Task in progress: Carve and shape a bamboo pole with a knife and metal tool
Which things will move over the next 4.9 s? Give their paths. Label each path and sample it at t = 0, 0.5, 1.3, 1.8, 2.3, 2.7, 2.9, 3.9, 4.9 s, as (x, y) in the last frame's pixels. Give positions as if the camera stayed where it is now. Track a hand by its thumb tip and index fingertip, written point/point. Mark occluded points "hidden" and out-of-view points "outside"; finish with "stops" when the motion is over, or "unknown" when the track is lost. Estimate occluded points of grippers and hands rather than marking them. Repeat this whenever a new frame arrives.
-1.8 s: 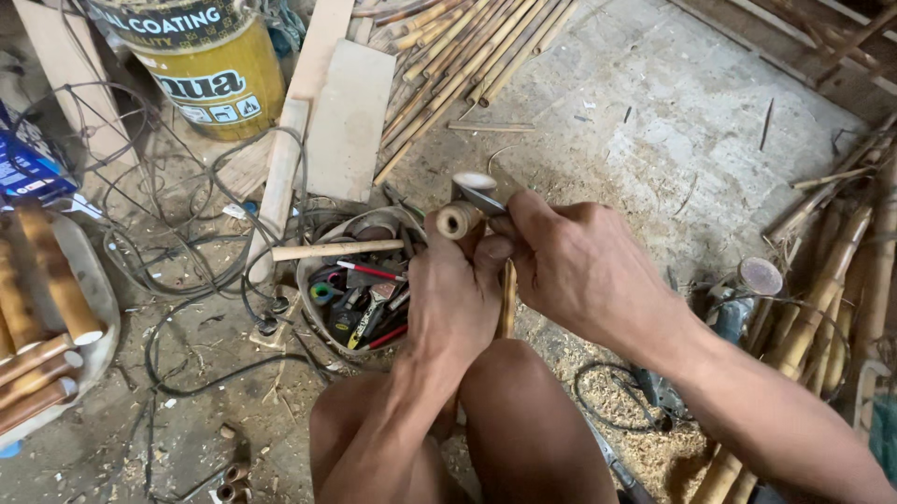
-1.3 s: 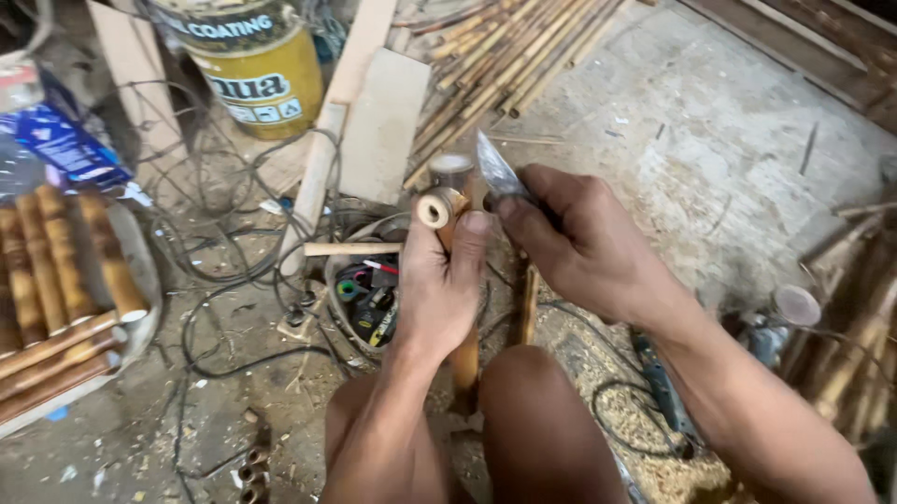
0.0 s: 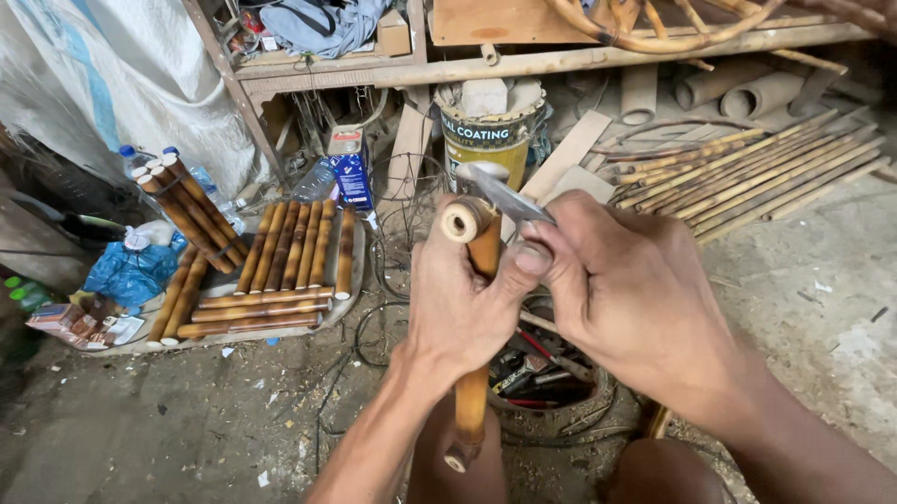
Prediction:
scorched bamboo pole with short side stubs: (476, 319) (484, 325) (503, 316) (506, 306) (504, 307) (492, 305) (487, 303) (498, 309) (498, 314)
carving knife with metal handle: (568, 238) (582, 246) (571, 258) (582, 246) (574, 261) (558, 256) (584, 254) (646, 234) (678, 238)
left hand: (534, 260)/(496, 261) (555, 279)/(520, 247) (580, 249)/(568, 244) (585, 246)/(565, 253) (585, 229)/(563, 243) (551, 230)/(562, 225) (504, 189)/(517, 262) (565, 206)/(536, 222) (580, 216)/(590, 230)
right hand: (538, 240)/(569, 256) (585, 252)/(579, 274) (579, 257)/(536, 262) (556, 235)/(577, 281) (558, 236)/(565, 270) (537, 238)/(534, 278) (588, 211)/(560, 273) (613, 226)/(612, 186) (617, 230)/(605, 186)

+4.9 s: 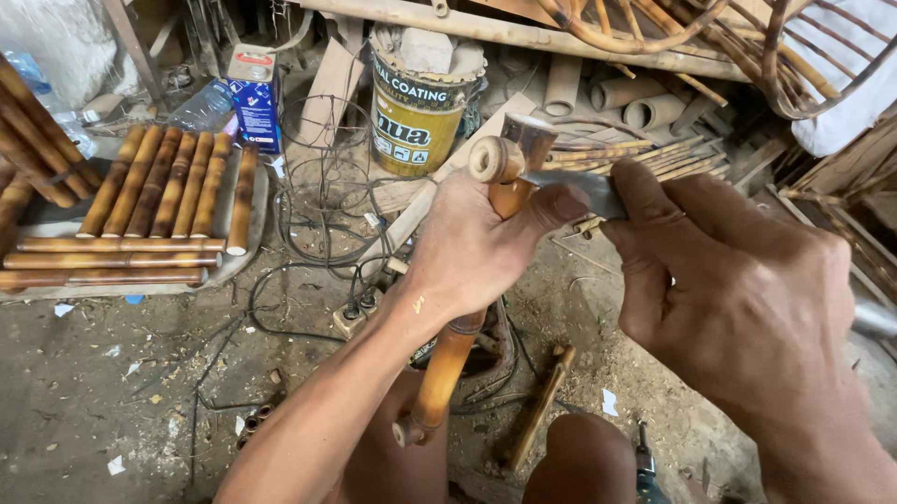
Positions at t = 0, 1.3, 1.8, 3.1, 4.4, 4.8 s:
scorched bamboo pole with short side stubs: (471, 294) (475, 283) (455, 285) (448, 297) (441, 293) (449, 307)
carving knife with metal handle: (680, 231) (514, 253) (644, 248) (629, 227) (620, 260) (600, 261)
left hand: (586, 194)/(580, 211) (514, 200)/(518, 159) (553, 229)/(556, 215) (567, 248)/(472, 246) (517, 212)/(520, 216) (541, 245)/(521, 226)
right hand: (615, 215)/(611, 164) (510, 263)/(514, 238) (602, 236)/(589, 233) (615, 224)/(592, 202) (605, 252)/(593, 238) (591, 243)/(579, 253)

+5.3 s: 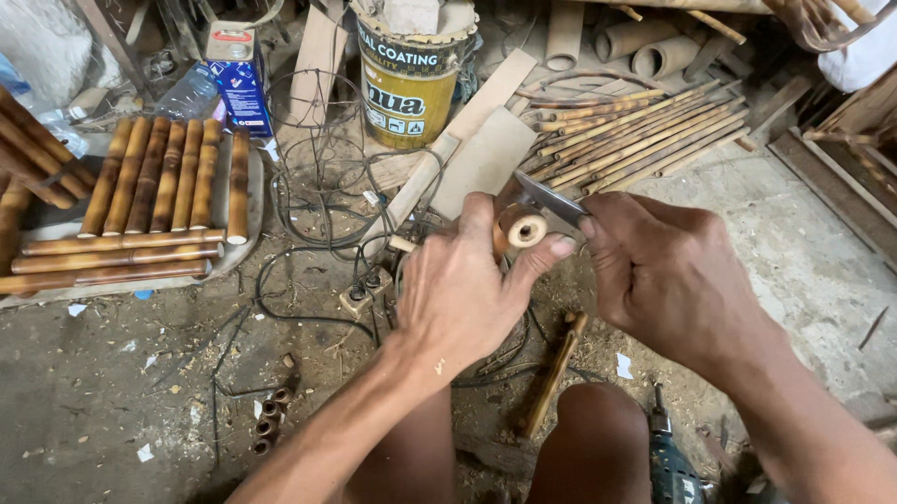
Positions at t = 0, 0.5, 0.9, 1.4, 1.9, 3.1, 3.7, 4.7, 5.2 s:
scorched bamboo pole with short side stubs: (455, 294) (450, 299) (453, 299) (446, 296) (446, 300) (423, 313) (434, 331) (439, 323) (417, 294)
carving knife with metal handle: (603, 231) (609, 221) (619, 243) (613, 240) (608, 253) (613, 231) (642, 232) (642, 222) (582, 252)
left hand: (565, 246)/(489, 238) (553, 251)/(492, 238) (545, 248)/(484, 243) (552, 253)/(488, 250) (547, 247)/(480, 247) (549, 235)/(479, 232) (565, 270)/(504, 256) (562, 274)/(506, 252) (461, 194)/(498, 217)
right hand: (587, 220)/(591, 241) (590, 207)/(598, 240) (600, 217)/(564, 206) (592, 232)/(550, 203) (570, 244)/(549, 210) (589, 221)/(596, 184) (614, 233)/(581, 240) (598, 233)/(596, 239) (564, 242)/(572, 273)

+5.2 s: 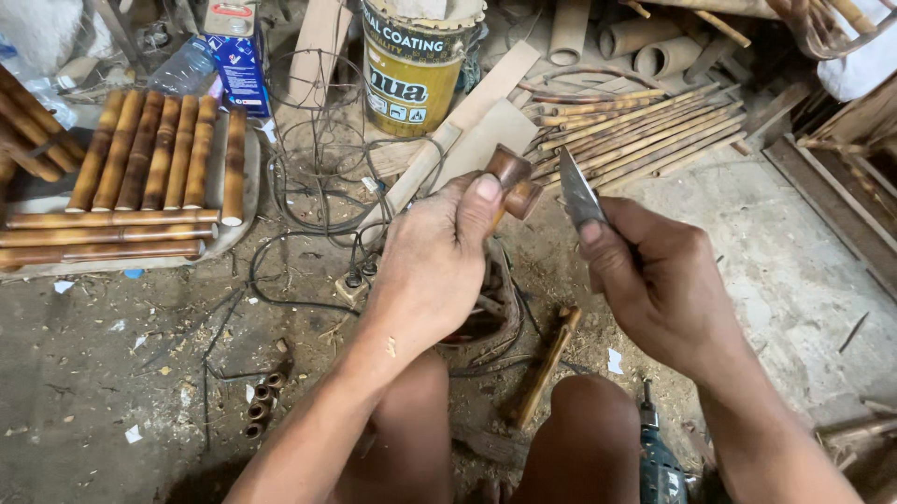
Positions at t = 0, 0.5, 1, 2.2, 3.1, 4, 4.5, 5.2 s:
scorched bamboo pole with short side stubs: (435, 280) (425, 318) (446, 314) (452, 292) (413, 289) (429, 299) stops
carving knife with metal handle: (603, 245) (524, 317) (511, 337) (527, 294) (520, 332) (501, 297) (480, 298) (496, 288)
left hand: (485, 181)/(518, 207) (537, 238)/(510, 221) (508, 211)/(520, 214) (458, 242)/(487, 184) (371, 158)/(463, 196) (515, 231)/(479, 221) (486, 229)/(475, 211) (509, 240)/(487, 210)
right hand: (586, 234)/(590, 266) (517, 277)/(503, 310) (517, 266)/(500, 319) (518, 214)/(523, 228) (521, 270)/(499, 284) (490, 253)/(481, 284) (472, 246)/(465, 284) (490, 249)/(468, 277)

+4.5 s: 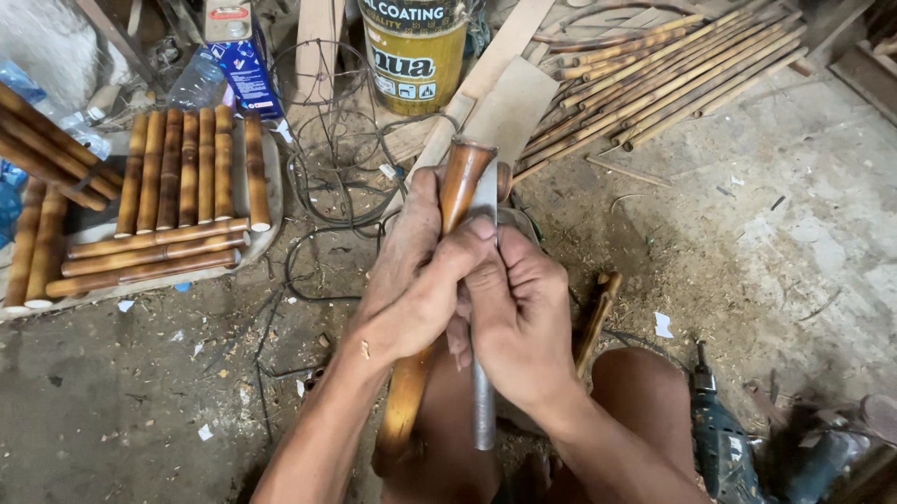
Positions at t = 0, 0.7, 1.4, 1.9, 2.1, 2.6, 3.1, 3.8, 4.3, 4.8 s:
scorched bamboo pole with short side stubs: (428, 308) (427, 313) (445, 319) (439, 313) (429, 310) (426, 309) (435, 311) (458, 314) (472, 308) (476, 309)
carving knife with metal handle: (484, 301) (496, 291) (630, 222) (601, 220) (606, 197) (590, 219) (590, 213) (670, 211) (657, 235) (639, 236)
left hand: (483, 224)/(473, 201) (502, 241)/(484, 202) (521, 236)/(500, 185) (532, 254)/(512, 183) (524, 236)/(513, 203) (517, 226)/(506, 203) (511, 234)/(522, 216) (544, 268)/(540, 223) (557, 289)/(531, 252) (561, 290)/(544, 236)
right hand: (468, 246)/(467, 286) (484, 252)/(467, 281) (556, 198)/(587, 244) (536, 207)/(558, 261) (570, 175)/(590, 233) (548, 199)/(580, 239) (568, 185)/(565, 236) (642, 240)/(625, 254) (607, 236)/(623, 276) (592, 228)/(612, 258)

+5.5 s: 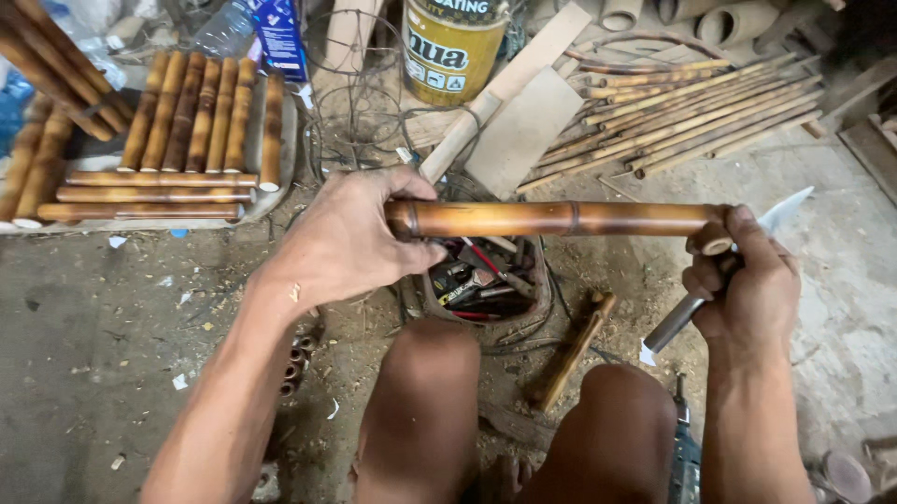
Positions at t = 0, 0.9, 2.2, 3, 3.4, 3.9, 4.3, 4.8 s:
scorched bamboo pole with short side stubs: (561, 218) (538, 214) (446, 242) (447, 275) (444, 274) (440, 271) (433, 264) (425, 258)
carving knife with metal handle: (726, 272) (693, 304) (615, 314) (456, 371) (433, 361) (423, 355) (436, 314) (482, 318)
left hand: (438, 258)/(435, 215) (429, 233)/(400, 147) (363, 234)/(379, 184) (437, 300)/(445, 226) (415, 277)/(431, 223) (411, 269)/(422, 221) (426, 260)/(425, 224) (420, 209)/(389, 165)
right hand: (736, 211)/(712, 220) (699, 250)/(671, 249) (593, 273)/(590, 298) (440, 375)/(430, 308) (420, 362)/(414, 311) (412, 356)/(412, 311) (412, 322)/(428, 273) (464, 307)/(462, 255)

